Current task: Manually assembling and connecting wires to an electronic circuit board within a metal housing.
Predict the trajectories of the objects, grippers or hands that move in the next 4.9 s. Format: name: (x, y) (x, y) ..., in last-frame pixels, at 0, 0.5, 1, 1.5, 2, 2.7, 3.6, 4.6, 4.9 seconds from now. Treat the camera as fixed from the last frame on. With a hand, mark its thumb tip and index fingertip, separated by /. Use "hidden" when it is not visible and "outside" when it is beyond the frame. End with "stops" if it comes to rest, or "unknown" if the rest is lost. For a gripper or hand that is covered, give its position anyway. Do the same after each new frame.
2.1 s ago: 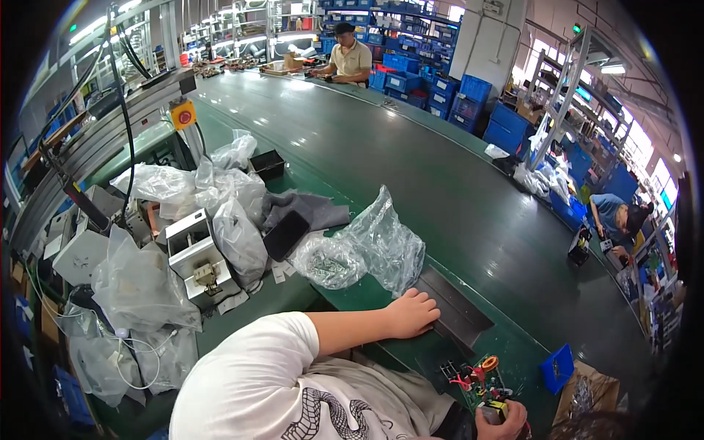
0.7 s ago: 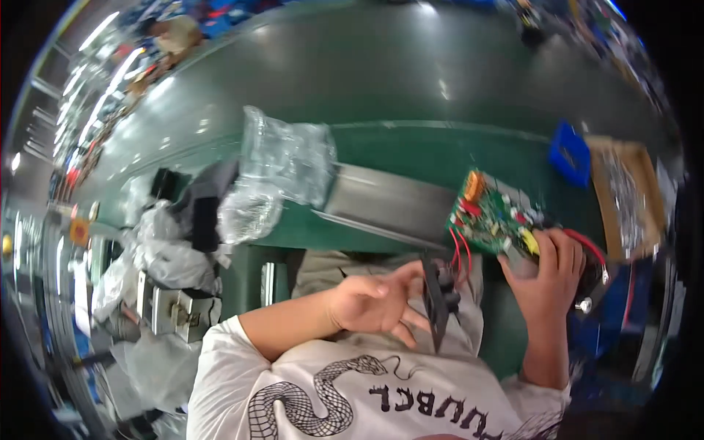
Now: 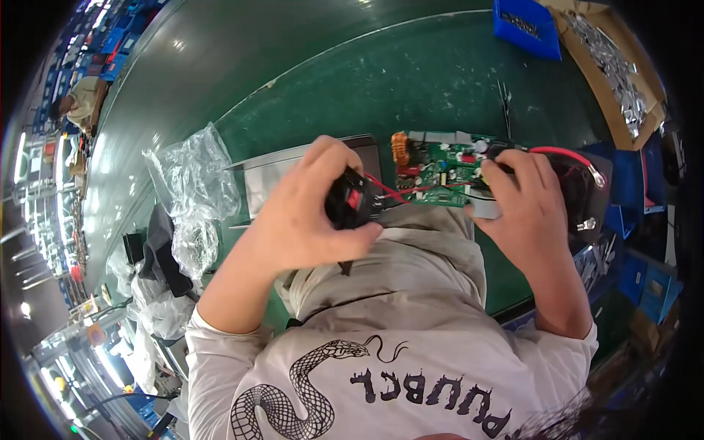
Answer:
green circuit board: (456, 170) (442, 180) (441, 183) (439, 179) (439, 178) (436, 180) (431, 177) (418, 176) (419, 176)
metal housing channel: (284, 176) (293, 174) (298, 170) (300, 171) (328, 182) (330, 186) (332, 180) (275, 191) (269, 187)
black end panel with sockets and red switch: (350, 207) (341, 208) (338, 207) (332, 210) (324, 204) (329, 197) (327, 188) (335, 183) (323, 191)
black end panel with fan and terminals: (581, 198) (554, 178) (556, 171) (553, 166) (545, 199) (544, 191) (541, 170) (524, 168) (525, 167)
left hand: (365, 230)/(354, 173) (352, 237)/(349, 177) (349, 248)/(350, 186) (338, 246)/(342, 186) (319, 243)/(328, 185) (330, 239)/(331, 182) (327, 218)/(330, 165) (352, 194)/(345, 151) (342, 204)/(322, 158)
right hand: (484, 209)/(487, 168) (478, 221)/(466, 176) (471, 216)/(469, 184) (467, 206)/(466, 176) (463, 213)/(457, 192) (463, 212)/(457, 190) (454, 208)/(456, 169) (433, 209)/(434, 163) (439, 210)/(438, 164)

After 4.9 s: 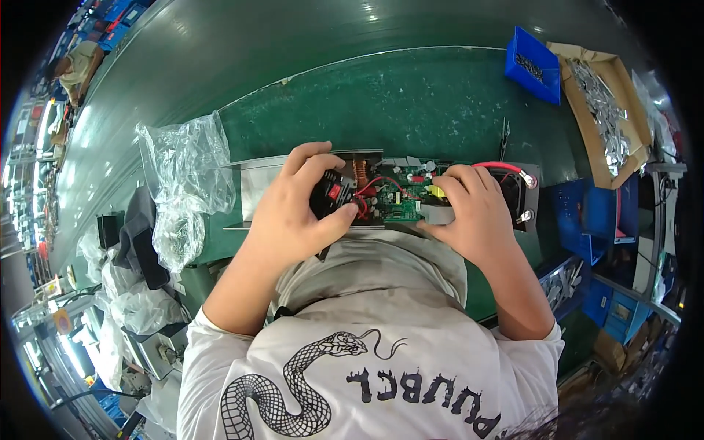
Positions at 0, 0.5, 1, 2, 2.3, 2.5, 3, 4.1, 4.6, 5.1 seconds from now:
green circuit board: (418, 192) (410, 191) (411, 193) (413, 187) (411, 179) (410, 180) (408, 177) (394, 180) (400, 176) hidden
black end panel with sockets and red switch: (332, 196) (330, 200) (336, 202) (353, 184) (353, 181) stops
black end panel with fan and terminals: (515, 196) (525, 176) (518, 190) hidden hidden hidden hidden hidden hidden hidden
left hand: (349, 211)/(335, 164) (346, 222)/(332, 163) (352, 223)/(337, 167) (364, 204)/(349, 161) (363, 200)/(348, 157) (362, 200)/(348, 158) (362, 201)/(347, 158) (364, 196)/(348, 158) (363, 199)/(347, 156) (358, 197)/(343, 156)
right hand: (432, 225)/(438, 184) (432, 184)/(435, 161) (426, 173)/(424, 170) (424, 222)/(425, 166) (425, 211)/(426, 153) (423, 209)/(427, 151) (420, 206)/(427, 151) (415, 157)/(402, 129) (398, 191)/(399, 150) (392, 186)/(389, 153)

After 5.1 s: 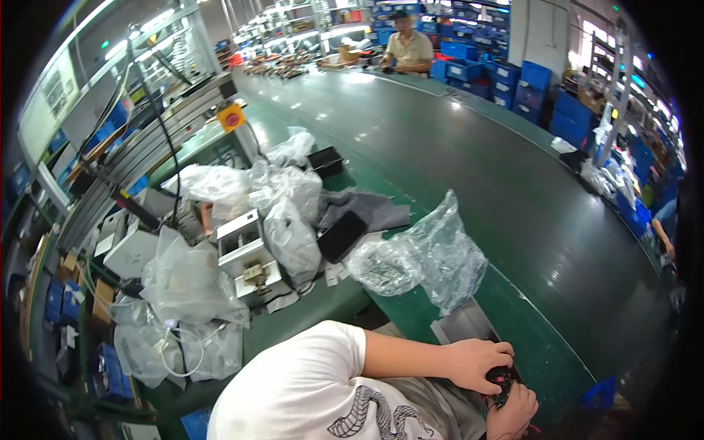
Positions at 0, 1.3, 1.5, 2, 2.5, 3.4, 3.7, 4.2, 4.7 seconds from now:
green circuit board: hidden (492, 401) (488, 398) (493, 399) (489, 399) (489, 398) (507, 406) (494, 411) (494, 411)
metal housing channel: (468, 329) (475, 338) (476, 334) (476, 334) (476, 336) (477, 334) (477, 335) (490, 357) (487, 357)
black end panel with sockets and red switch: (498, 378) (489, 378) (489, 377) (489, 377) (489, 377) (488, 376) stops
left hand: (492, 388)/(504, 364) (484, 391)/(502, 363) (487, 391)/(503, 363) (487, 391)/(502, 364) (487, 391)/(503, 364) (484, 387)/(502, 362) (484, 388)/(502, 362) (478, 386)/(499, 358) (476, 388)/(499, 363)
right hand: (494, 398)/(513, 383) (502, 395)/(513, 385) (503, 391)/(507, 384) (507, 391)/(510, 384) (504, 389)/(508, 384) (503, 389)/(506, 383) (535, 409)/(541, 406) outside/(551, 436) outside/(552, 436)

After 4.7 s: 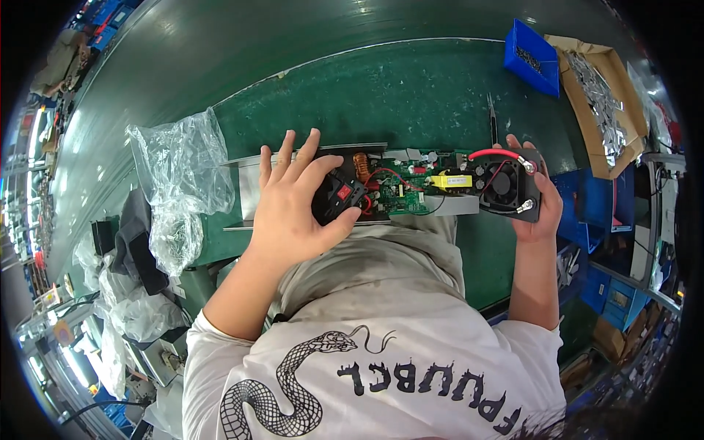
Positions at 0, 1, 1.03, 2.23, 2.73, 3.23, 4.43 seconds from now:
green circuit board: (418, 185) (402, 188) (400, 187) (385, 181) stops
metal housing channel: (313, 176) (316, 178) (314, 178) (292, 186) (294, 183) (296, 188) (302, 188)
black end panel with sockets and red switch: (338, 194) (331, 195) (330, 194) (323, 196) (326, 195) (325, 194) (307, 198)
black end panel with fan and terminals: (508, 184) (485, 198) (484, 196) (503, 175) (508, 173) (505, 173) (463, 180)
left hand: (350, 211)/(336, 160) (344, 210)/(329, 159) (344, 211)/(328, 159) (336, 215)/(308, 159) (337, 212)/(308, 157) (338, 210)/(307, 155) (319, 215)/(285, 161)
right hand: (538, 174)/(523, 142) (522, 203)/(497, 152) (523, 201)/(496, 151) (407, 169)/(398, 155) (407, 170)/(404, 163) (404, 169)/(402, 163) (487, 183)/(484, 135)

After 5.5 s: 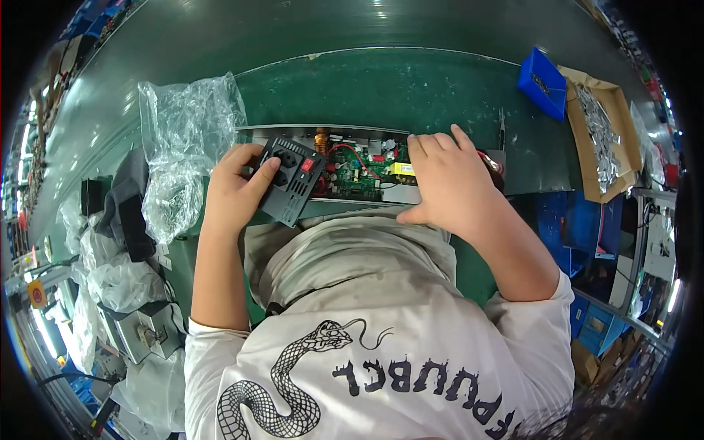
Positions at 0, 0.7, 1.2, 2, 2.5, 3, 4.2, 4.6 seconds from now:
green circuit board: (372, 169) (381, 167) (352, 166) (344, 165) (344, 164) (337, 167) stops
metal housing channel: (330, 165) (333, 164) (329, 161) (325, 163) (324, 162) (323, 164) (308, 165) (312, 164)
black end panel with sockets and red switch: (288, 179) (291, 173) (266, 169) (258, 169) (256, 169) (247, 171) (250, 168) (255, 165)
black end panel with fan and terminals: (493, 170) (474, 180) (445, 172) (439, 169) (439, 171) (430, 170) (408, 167) (416, 169)
left hand: (275, 161)/(267, 155) (259, 163)/(262, 154) (232, 174)/(244, 141) (223, 177)/(239, 142) (220, 178)/(233, 142) (191, 174)/(224, 140) (207, 169)/(233, 139) (213, 169)/(240, 137)
right hand: (412, 204)/(416, 140) (480, 173)/(501, 122) (478, 151)/(462, 116) (460, 161)/(456, 123) (461, 162)/(462, 124) (450, 164)/(450, 123) (446, 163)/(448, 111) (404, 197)/(406, 139)

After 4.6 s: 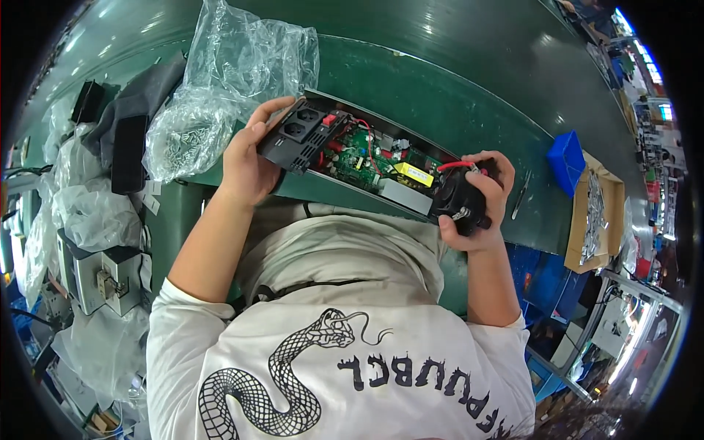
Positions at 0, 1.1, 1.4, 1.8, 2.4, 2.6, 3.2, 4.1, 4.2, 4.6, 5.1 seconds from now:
green circuit board: (380, 163) (365, 154) (366, 148) (386, 137) (366, 143) (361, 169) (373, 197) (373, 198) (371, 198) (365, 198) (361, 200)
metal housing channel: (372, 157) (357, 154) (362, 154) (388, 139) (373, 147) (356, 170) (367, 195) (367, 196) (368, 196) (367, 196) (362, 196)
black end panel with sockets and red switch: (301, 134) (296, 128) (288, 108) (391, 69) (432, 84) (444, 116) (473, 190) stops
black end panel with fan and terminals: (462, 198) (430, 174) (442, 181) (384, 213) (326, 205) (278, 189) (294, 207) (295, 206) (292, 206) (276, 207) (259, 208)
left hand: (258, 120)/(292, 99) (270, 115)/(280, 94) (275, 92)/(275, 67) (391, 45)/(394, 21) (223, 134)/(232, 133) (235, 199)/(256, 184) (300, 208)/(280, 187) (294, 202)/(281, 194) (284, 195)/(278, 195) (254, 188)/(267, 190) (239, 191)/(254, 178)
right hand: (440, 218)/(469, 170) (410, 212)/(406, 145) (503, 177)/(477, 134) (415, 244)/(416, 215) (416, 168)/(418, 147) (397, 206)/(399, 194) (383, 238)/(411, 239) (389, 245)/(414, 235) stops

